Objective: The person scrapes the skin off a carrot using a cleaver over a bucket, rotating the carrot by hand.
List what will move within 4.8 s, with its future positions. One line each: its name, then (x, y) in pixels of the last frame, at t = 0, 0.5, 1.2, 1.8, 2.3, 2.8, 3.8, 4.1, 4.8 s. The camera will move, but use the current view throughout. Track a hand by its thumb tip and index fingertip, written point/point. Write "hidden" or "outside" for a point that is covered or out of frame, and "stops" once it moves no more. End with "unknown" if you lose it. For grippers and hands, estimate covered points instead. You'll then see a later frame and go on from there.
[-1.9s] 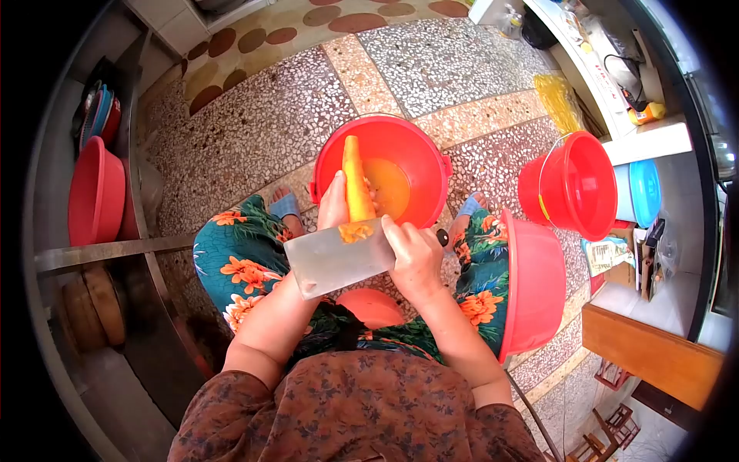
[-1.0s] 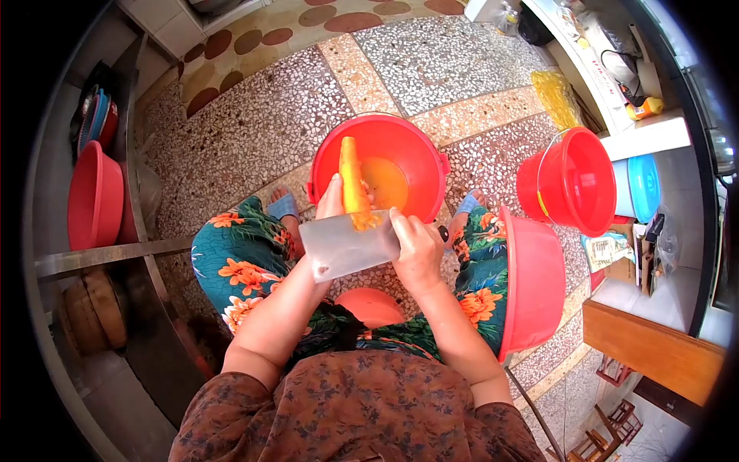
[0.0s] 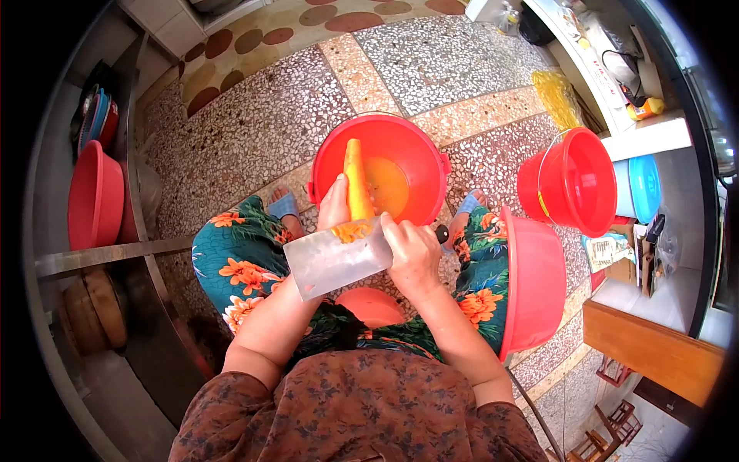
steel cleaver with black handle: (342, 256) (338, 257) (338, 257) (349, 246) (360, 224) (338, 259) (346, 245) (345, 258) (341, 257)
left hand: (340, 174)/(360, 175) (342, 176)/(365, 179) (342, 176)/(366, 182) (341, 181)/(363, 174) (343, 182)/(368, 181) (354, 185)/(365, 182) (341, 194)/(369, 193) (339, 184)/(366, 184) (342, 186)/(367, 190)
right hand: (393, 237)/(386, 216) (391, 239)/(383, 217) (389, 242)/(382, 218) (398, 232)/(390, 208) (404, 226)/(401, 201) (390, 238)/(382, 216) (398, 233)/(392, 209) (401, 241)/(398, 218) (397, 238)/(388, 212)

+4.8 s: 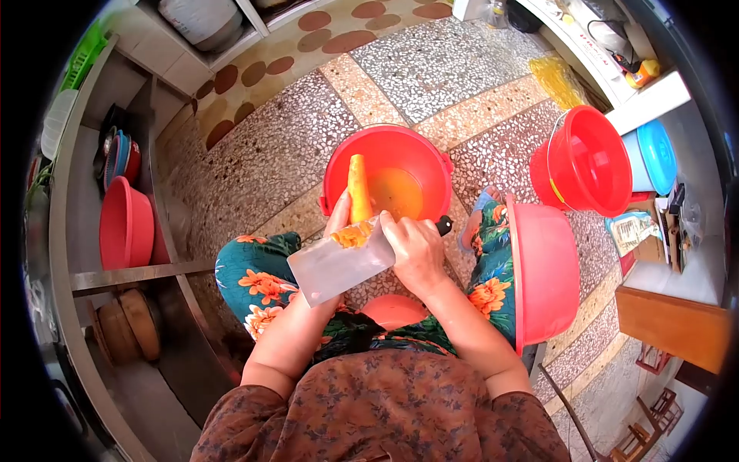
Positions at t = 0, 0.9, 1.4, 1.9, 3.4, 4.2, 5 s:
orange carrot: (360, 204) (365, 207) (367, 205) (367, 201) (380, 195) (369, 187) (346, 181)
steel cleaver with black handle: (345, 259) (346, 258) (352, 248) (356, 241) (372, 249) (376, 247) (441, 177)
left hand: (343, 195)/(366, 196) (347, 199)/(371, 205) (343, 202)/(370, 203) (343, 205)/(362, 201) (387, 233)/(395, 190) (382, 214)/(391, 178) (354, 160)/(358, 166)
right hand: (397, 237)/(384, 213) (395, 236)/(387, 212) (401, 228)/(395, 209) (405, 227)/(399, 204) (419, 218)/(409, 207) (425, 216)/(413, 207) (416, 208)/(417, 211)

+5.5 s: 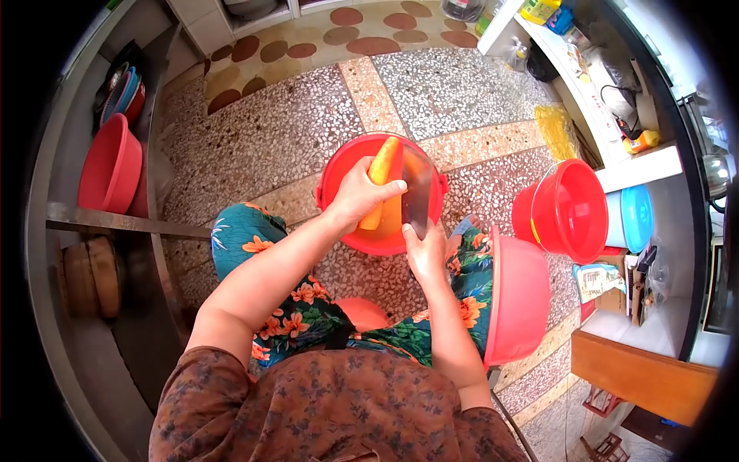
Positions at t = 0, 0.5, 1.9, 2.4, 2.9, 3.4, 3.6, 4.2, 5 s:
orange carrot: (378, 179) (371, 174) (365, 195) (371, 200) (372, 200) stops
steel cleaver with black handle: (416, 193) (427, 190) (343, 257) (346, 254) (347, 252) (351, 248) stops
left hand: (405, 185)/(388, 165) (390, 179)/(380, 167) (349, 170)/(379, 169) (355, 177)/(383, 175) (355, 176)/(385, 187) (356, 181)/(385, 180) (353, 184)/(384, 179) (357, 185)/(387, 183) (360, 188)/(390, 187)
right hand: (407, 226)/(410, 213) (414, 221)/(416, 212) (396, 242)/(389, 218) (398, 237)/(393, 216) (399, 236)/(395, 215) (402, 235)/(399, 212) stops

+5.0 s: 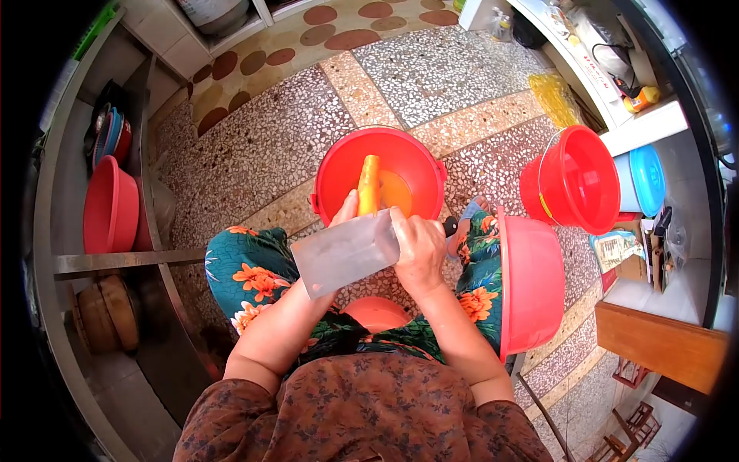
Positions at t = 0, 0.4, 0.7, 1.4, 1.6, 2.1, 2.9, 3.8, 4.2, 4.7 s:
steel cleaver with black handle: (349, 252) (351, 248) (351, 246) (351, 247) (348, 249) (357, 240) (350, 255) (362, 235) (351, 252) (358, 241)
left hand: (348, 191)/(380, 185) (353, 195)/(385, 203) (343, 199)/(373, 201) (349, 198)/(377, 197) (370, 205)/(384, 196) (353, 203)/(377, 201) (359, 199)/(381, 191) (359, 207)/(375, 201) (362, 200)/(383, 190) (361, 207)/(376, 196)

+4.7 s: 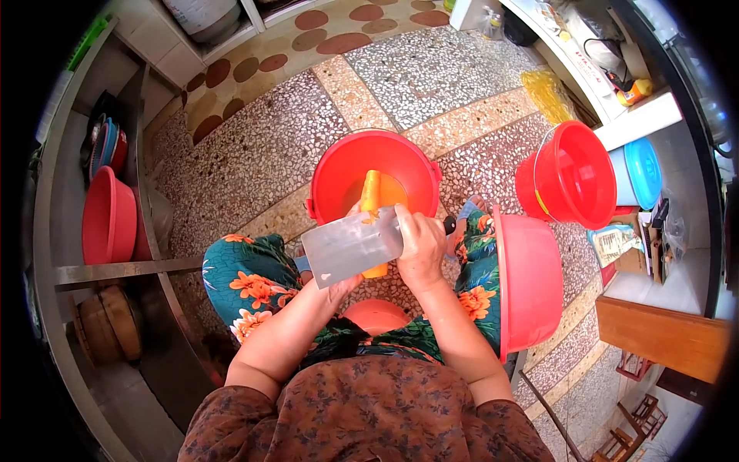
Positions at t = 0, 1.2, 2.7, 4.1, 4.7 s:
left hand: (356, 211)/(371, 199) (347, 197)/(371, 187) (348, 204)/(369, 196) (341, 198)/(362, 196) (348, 202)/(375, 199)
right hand: (401, 228)/(398, 205) (387, 236)/(391, 215) (398, 231)/(393, 208) (398, 236)/(390, 212) (395, 237)/(387, 213)

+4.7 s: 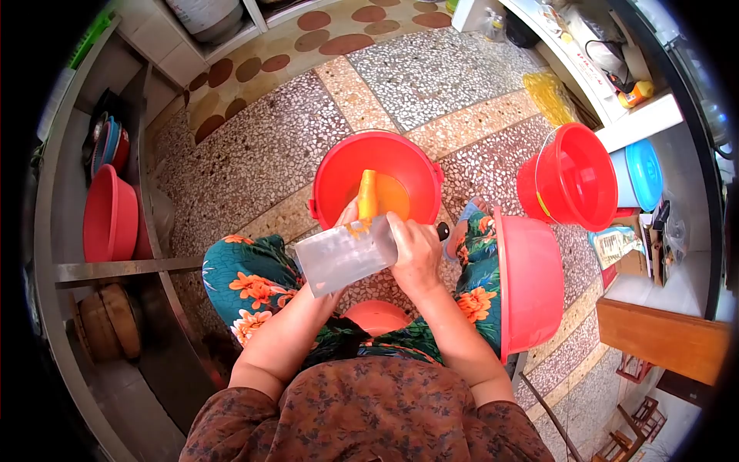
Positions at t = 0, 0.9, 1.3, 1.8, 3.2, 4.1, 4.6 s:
orange carrot: (367, 213) (367, 204) (372, 201) (371, 258) (348, 215) (345, 213) (339, 207)
steel cleaver with black handle: (349, 255) (355, 243) (360, 237) (365, 229) (339, 280) (341, 275) (352, 249)
left hand: (350, 202)/(377, 199) (348, 207)/(368, 206) (355, 219)/(371, 216) (361, 218)/(376, 216) (326, 191)/(350, 183) (324, 190)/(344, 183) (321, 188)/(342, 180)
right hand: (397, 237)/(389, 214) (398, 231)/(398, 207) (398, 228)/(401, 204) (407, 221)/(407, 200) (385, 257)/(375, 235) (385, 251)/(378, 229) (398, 242)/(390, 220)

